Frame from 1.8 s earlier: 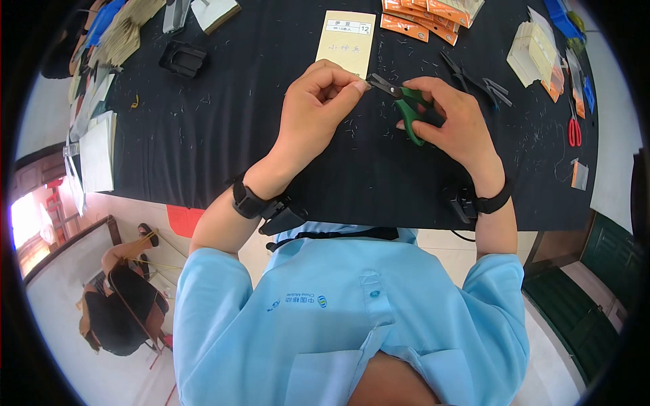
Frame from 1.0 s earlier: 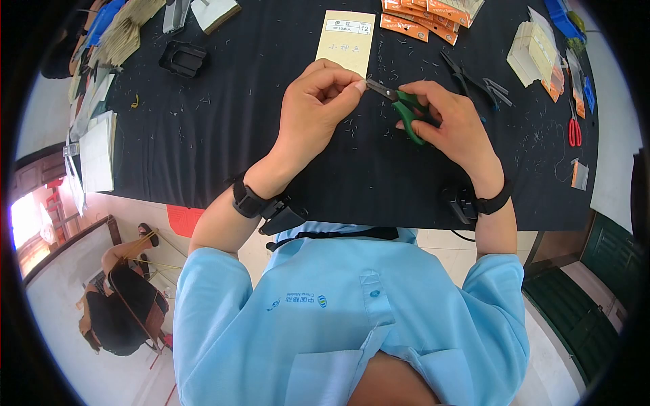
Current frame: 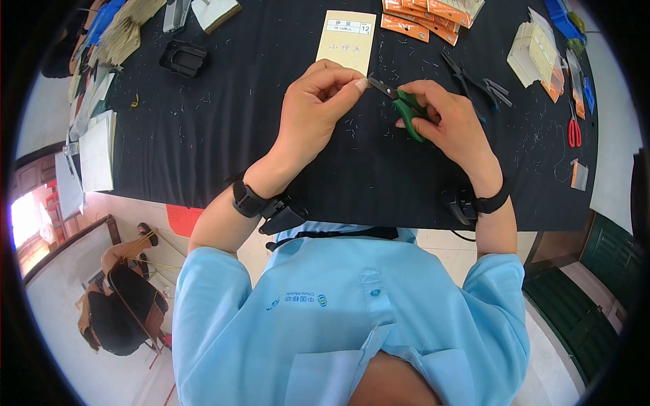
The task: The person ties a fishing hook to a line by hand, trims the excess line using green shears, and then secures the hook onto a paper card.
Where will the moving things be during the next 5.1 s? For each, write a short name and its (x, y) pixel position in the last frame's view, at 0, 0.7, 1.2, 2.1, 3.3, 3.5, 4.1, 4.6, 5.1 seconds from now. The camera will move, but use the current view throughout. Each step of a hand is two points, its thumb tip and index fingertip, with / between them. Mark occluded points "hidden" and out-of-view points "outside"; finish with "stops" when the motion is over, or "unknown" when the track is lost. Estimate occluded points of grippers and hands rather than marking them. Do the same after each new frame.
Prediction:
green-handled shears: (402, 101) (428, 81) (443, 85) stops
right hand: (412, 120)/(405, 93) (439, 97)/(435, 67) (397, 100)/(399, 84) (373, 74)/(373, 68) (375, 75)/(372, 70) (374, 74)/(371, 70) (377, 76)/(379, 77) (375, 81)/(378, 81) (378, 72)/(371, 66)

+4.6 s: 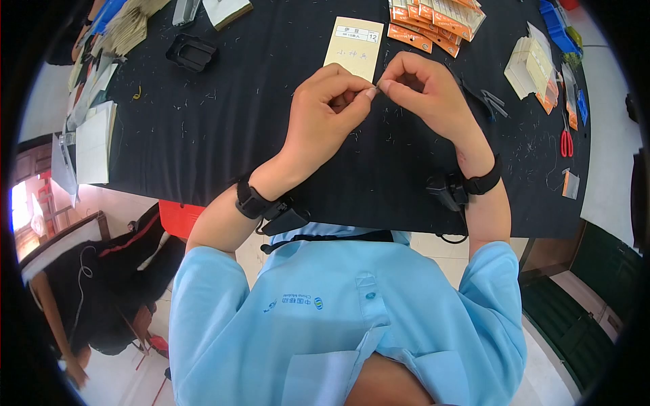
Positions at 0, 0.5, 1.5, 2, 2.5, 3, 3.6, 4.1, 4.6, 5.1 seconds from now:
cream paper card with white label: (353, 49) (353, 49) (353, 49) (353, 49) (353, 49) (353, 49) (356, 51) (359, 32) (370, 83) (373, 96)
fishing hook tied to line: (378, 87) (378, 80) (366, 69) (372, 67) (417, 39) (564, 54) (553, 72) (550, 66) (480, 66) (383, 69)
left hand: (369, 97)/(370, 92) (365, 83)/(379, 92) (360, 84)/(360, 85) (367, 89)/(367, 87) (379, 109)/(382, 105) (389, 131)/(390, 123) (356, 84)/(340, 37) (326, 43)/(339, 34) (341, 58)/(345, 47) (361, 70)/(364, 68)
right hand: (384, 88)/(386, 88) (387, 79)/(380, 73) (375, 77)/(367, 73) (382, 70)/(376, 72) (431, 43)/(417, 44) (577, 73)/(564, 69) (562, 83)/(546, 75) (556, 77)/(541, 72) (492, 78)/(474, 76) (386, 78)/(386, 78)

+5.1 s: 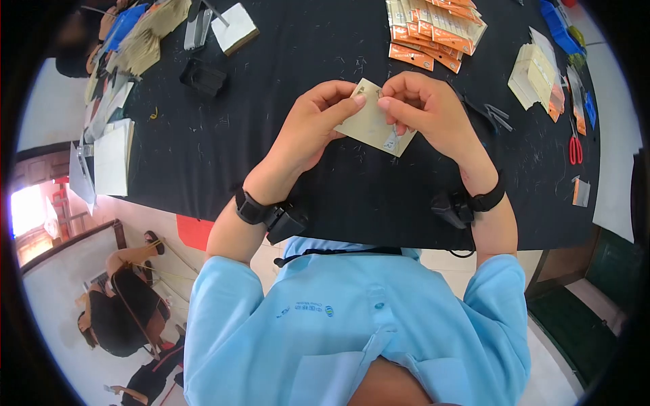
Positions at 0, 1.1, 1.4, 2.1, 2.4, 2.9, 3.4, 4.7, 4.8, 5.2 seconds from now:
fishing hook tied to line: (380, 94) (373, 97) (369, 97) (370, 99) (369, 100) (370, 100) (372, 100) (366, 94) stops
left hand: (360, 97)/(364, 93) (363, 103)/(363, 99) (360, 100)/(359, 100) (365, 106)/(365, 96) (363, 102)/(362, 91) (363, 106)/(362, 90) (365, 109)/(367, 94) (359, 101)/(356, 89) stops

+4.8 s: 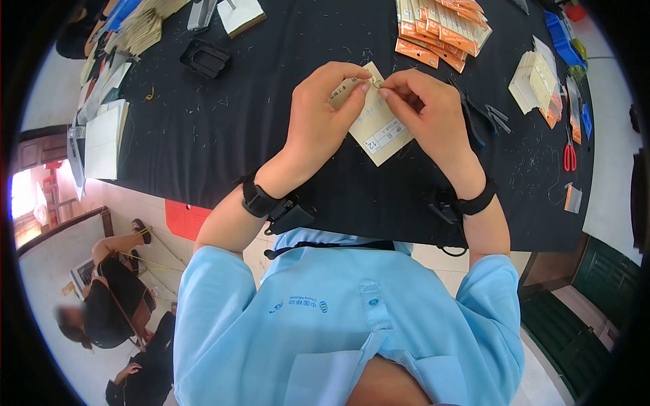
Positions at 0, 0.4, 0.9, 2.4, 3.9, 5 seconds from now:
cream paper card with white label: (374, 118) (369, 113) (366, 112) (370, 120) (371, 118) (339, 89)
fishing hook tied to line: (375, 83) (376, 82) (371, 80) (375, 85) (378, 85) (335, 56)
left hand: (365, 88)/(364, 76) (364, 87)/(362, 79) (362, 88)/(356, 77) (370, 96)/(369, 78) (360, 89)/(373, 82) (334, 62)/(328, 51)
right hand: (386, 94)/(388, 89) (384, 92)/(388, 91) (386, 88)/(385, 90) (384, 85)/(383, 92) (385, 91)/(386, 96) (380, 104)/(387, 104)

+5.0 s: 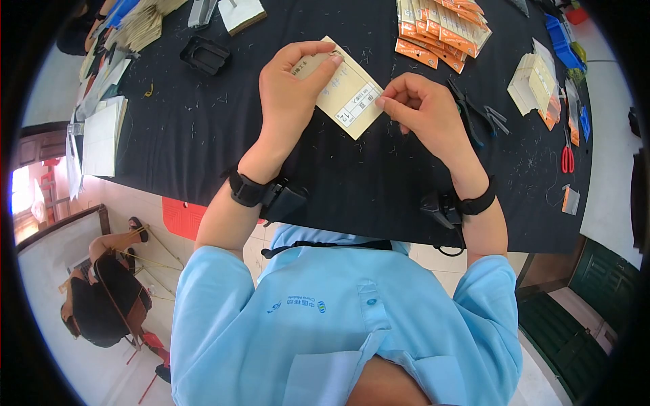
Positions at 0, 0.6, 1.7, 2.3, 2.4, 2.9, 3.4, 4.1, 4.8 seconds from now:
cream paper card with white label: (339, 87) (339, 80) (337, 71) (338, 69) (338, 71) (353, 79) (364, 105) (370, 128) (369, 125)
fishing hook tied to line: (336, 55) (330, 47) (324, 39) (323, 37) (325, 37) (343, 43) (367, 68) (377, 95) (372, 97)
left hand: (335, 60)/(329, 49) (334, 57)/(325, 42) (331, 53)/(318, 30) (329, 52)/(317, 29) (329, 52)/(317, 28) (349, 68)/(339, 37) (364, 102)/(365, 60) (372, 125)/(379, 78) (373, 122)/(375, 85)
right hand: (381, 103)/(387, 103) (389, 100)/(398, 100) (400, 91)/(389, 85) (404, 90)/(387, 81) (405, 91)/(388, 83) (406, 92)/(391, 84) (393, 99)/(384, 94) (419, 76)/(412, 74) (577, 344)/(582, 335)

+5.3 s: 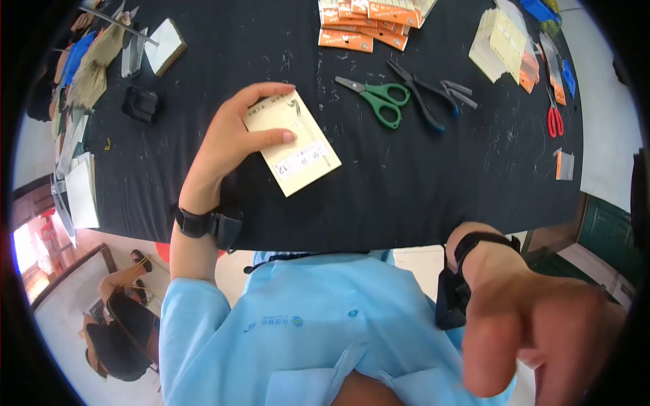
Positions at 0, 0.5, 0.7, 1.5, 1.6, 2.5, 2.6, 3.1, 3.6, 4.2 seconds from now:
cream paper card with white label: (291, 141) (291, 139) (287, 136) (246, 75) stops
fishing hook tied to line: (295, 106) (293, 104) (288, 100) (246, 49) (250, 51) stops
left hand: (292, 138)/(291, 92) (293, 133)/(289, 91) (289, 131)/(285, 88) (245, 70)/(246, 37) (249, 72)/(252, 38) (212, 51)/(211, 42) (210, 50)/(211, 44) (164, 29)/(169, 27) unknown
right hand: (555, 376)/(566, 367) (575, 347)/(585, 338) (535, 389)/(547, 383) unknown

